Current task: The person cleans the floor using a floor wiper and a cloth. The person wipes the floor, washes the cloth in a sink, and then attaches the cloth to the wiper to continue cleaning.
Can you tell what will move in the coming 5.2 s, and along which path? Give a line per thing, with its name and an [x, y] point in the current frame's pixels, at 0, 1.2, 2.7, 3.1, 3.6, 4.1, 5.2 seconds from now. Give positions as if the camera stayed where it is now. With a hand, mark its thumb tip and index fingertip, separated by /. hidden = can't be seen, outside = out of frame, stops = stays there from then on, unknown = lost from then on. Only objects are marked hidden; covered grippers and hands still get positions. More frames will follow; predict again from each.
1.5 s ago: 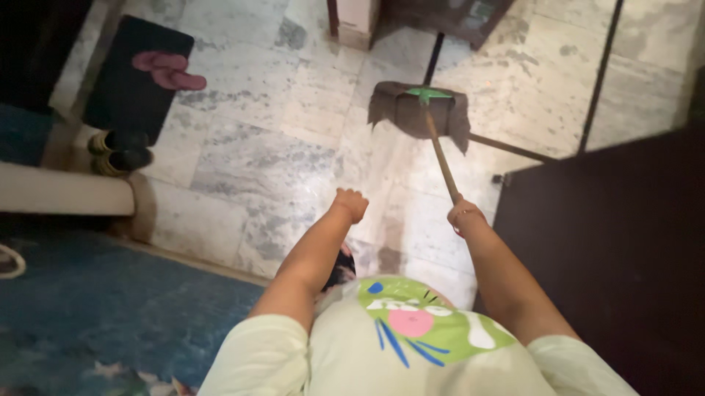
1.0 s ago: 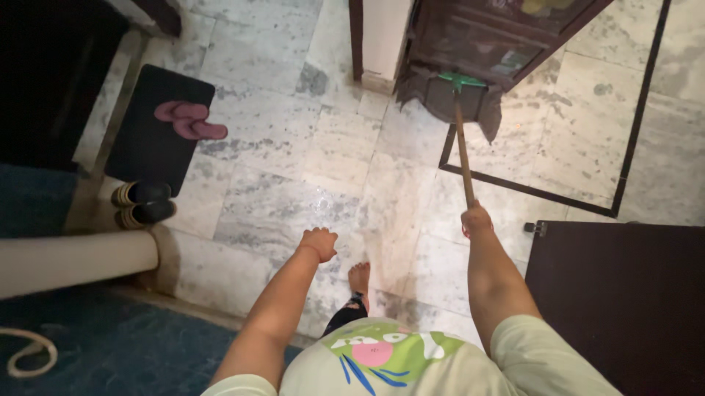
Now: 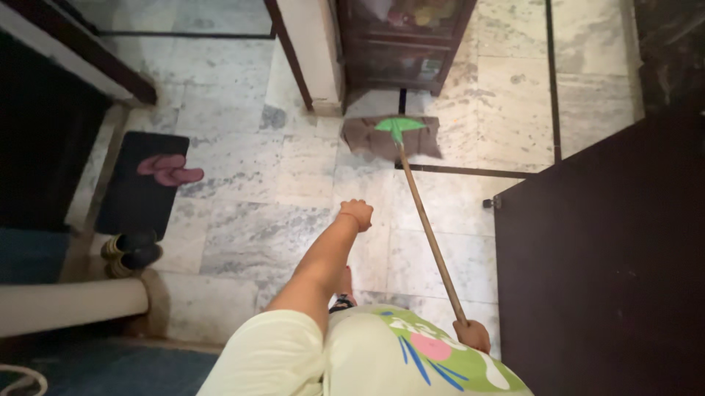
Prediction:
green floor wiper with wooden handle: [421, 209] [443, 127] [556, 262] [580, 260] [545, 282] [602, 281] [602, 281]
grey-brown floor cloth: [386, 140] [391, 11] [385, 186] [386, 211] [434, 222] [355, 184] outside
left hand: [370, 225]/[368, 215] [422, 134]/[419, 114] [412, 149]/[424, 146] [410, 183]/[424, 184] [426, 185]/[431, 183] [332, 150]/[328, 141] outside
right hand: [452, 319]/[459, 327] [435, 160]/[450, 147] [493, 276]/[501, 271] [532, 270]/[534, 269] [557, 279]/[553, 271] [369, 219]/[365, 171] outside

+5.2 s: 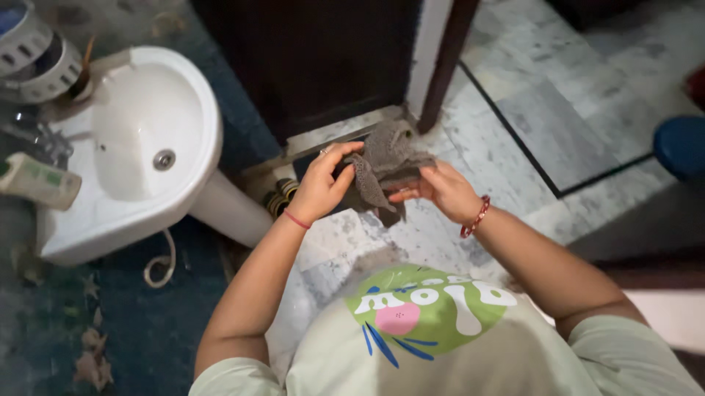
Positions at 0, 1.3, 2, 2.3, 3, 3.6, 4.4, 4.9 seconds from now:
grey-brown floor cloth: [386, 167] [147, 131] [152, 142] [154, 148] [155, 149] [153, 139] [162, 144] [117, 118]
chrome tap handle: [50, 134] [50, 134] [55, 133] [41, 112] [34, 105] stops
left hand: [351, 164]/[358, 143] [152, 146]/[150, 152] [193, 141]/[195, 152] [187, 144]/[184, 146] [108, 148]/[93, 148] [124, 133]/[113, 136] [125, 139]/[124, 136] [130, 124]/[130, 128]
right hand: [423, 165]/[396, 158] [150, 70]/[125, 76] [69, 150]/[44, 148] [106, 126]/[65, 127] [114, 132]/[119, 136] [106, 132]/[101, 138] [106, 135]/[111, 138] [42, 80]/[40, 83]

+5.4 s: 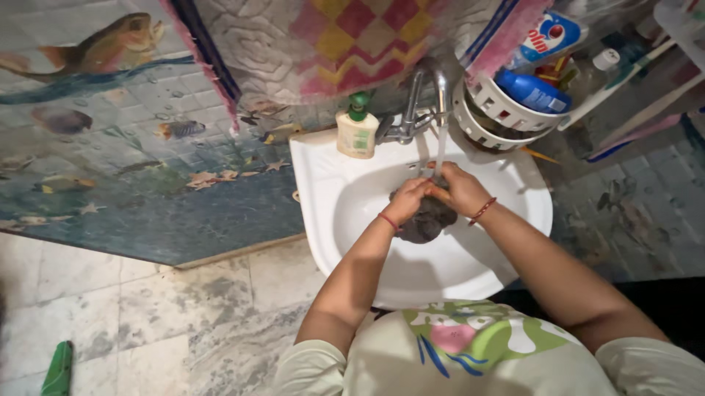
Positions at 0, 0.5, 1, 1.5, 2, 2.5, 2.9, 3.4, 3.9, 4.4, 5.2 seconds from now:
grey-brown floor cloth: [425, 217] [447, 186] [428, 214] [445, 189] [422, 211] [430, 201] [428, 203] [419, 193] [432, 205] [463, 158] [502, 170]
left hand: [431, 184]/[432, 193] [437, 178]/[438, 174] [424, 175]/[425, 168] [433, 181]/[430, 182] [439, 163]/[438, 161] [435, 163]/[432, 158] [423, 170]/[403, 158] [444, 204]/[448, 205] [454, 188]/[451, 171] [435, 181]/[429, 166] [500, 122]/[492, 100]
right hand: [429, 191]/[432, 169] [477, 135]/[475, 130] [424, 199]/[428, 176] [480, 126]/[477, 123] [424, 193]/[427, 181] [446, 167]/[442, 146] [424, 162]/[425, 153] [416, 164]/[419, 159] [438, 155]/[429, 147] [517, 88]/[511, 77] [550, 89]/[557, 75]

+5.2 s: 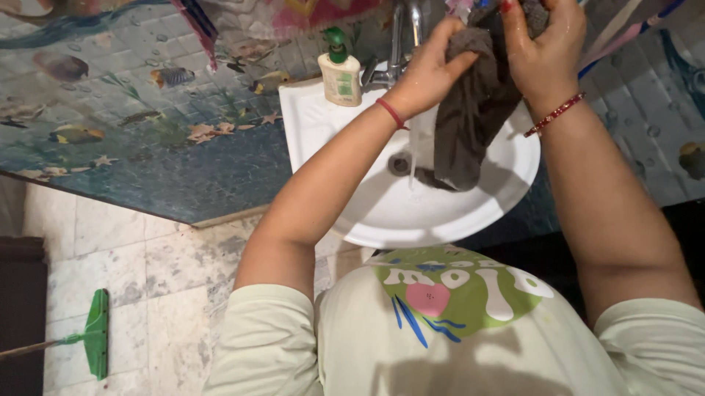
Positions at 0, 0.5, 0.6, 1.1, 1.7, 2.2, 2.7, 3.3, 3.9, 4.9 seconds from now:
grey-brown floor cloth: [474, 105] [426, 96] [424, 100] [431, 127] [398, 109] [414, 122] [411, 135] [414, 138] [426, 146] [413, 138]
left hand: [475, 55]/[468, 32] [417, 142]/[414, 99] [430, 144]/[425, 111] [433, 122]/[426, 102] [375, 103]/[366, 73] [387, 110]/[415, 103] [415, 105]/[404, 110] [406, 109]/[404, 119] [417, 122]/[413, 120] [399, 105]/[402, 114]
right hand: [514, 9]/outside outside outside [450, 116]/[455, 92] [411, 132]/[413, 106] [428, 124]/[418, 80] [434, 112]/[421, 110] [424, 110]/[420, 116] [421, 106]/[410, 105] [415, 61]/[418, 58]

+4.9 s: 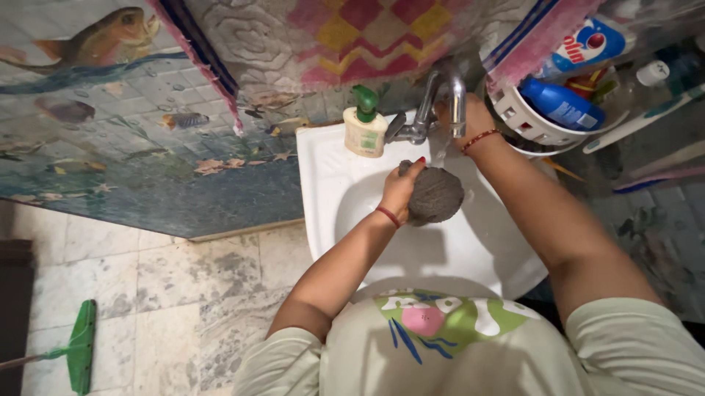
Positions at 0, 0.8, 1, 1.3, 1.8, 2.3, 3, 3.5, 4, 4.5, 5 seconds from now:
grey-brown floor cloth: [433, 195] [429, 194] [430, 194] [435, 189] [459, 194] [461, 196] [429, 218] [428, 219] [405, 216] [375, 211] [193, 347]
left hand: [422, 160]/[423, 168] [427, 174]/[414, 165] [429, 179]/[402, 163] [460, 181]/[433, 174] [473, 191]/[461, 187] [473, 197]/[461, 193] [431, 201]/[416, 203] [431, 205]/[416, 206] [409, 197]/[392, 201] [386, 239]/[338, 201] [132, 376]/[98, 347]
right hand: [440, 114]/[444, 110] [448, 176]/[424, 170] [445, 176]/[425, 168] [447, 173]/[424, 167] [443, 172]/[428, 178] [443, 179]/[440, 181] [428, 177]/[427, 176] [432, 172]/[428, 172] [416, 189]/[409, 191] [396, 216]/[389, 184] [216, 292]/[196, 262]

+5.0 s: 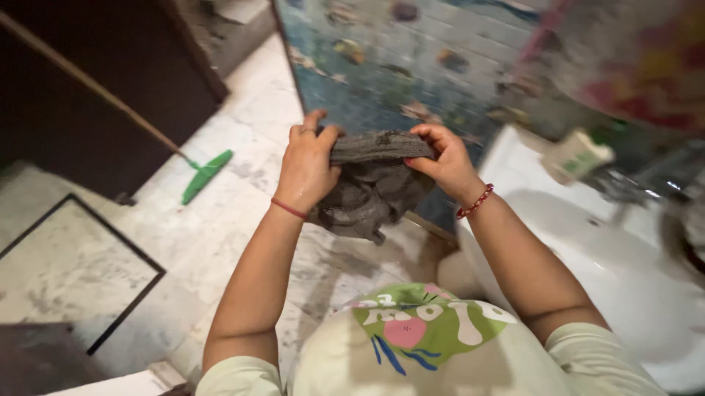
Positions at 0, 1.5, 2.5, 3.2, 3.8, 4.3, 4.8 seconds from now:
grey-brown floor cloth: [369, 181] [132, 130] outside outside outside outside outside
left hand: [332, 165]/[342, 129] [107, 114]/[103, 101] [42, 220]/outside outside outside outside outside
right hand: [406, 162]/[411, 134] [176, 124]/[180, 137] outside outside outside outside outside

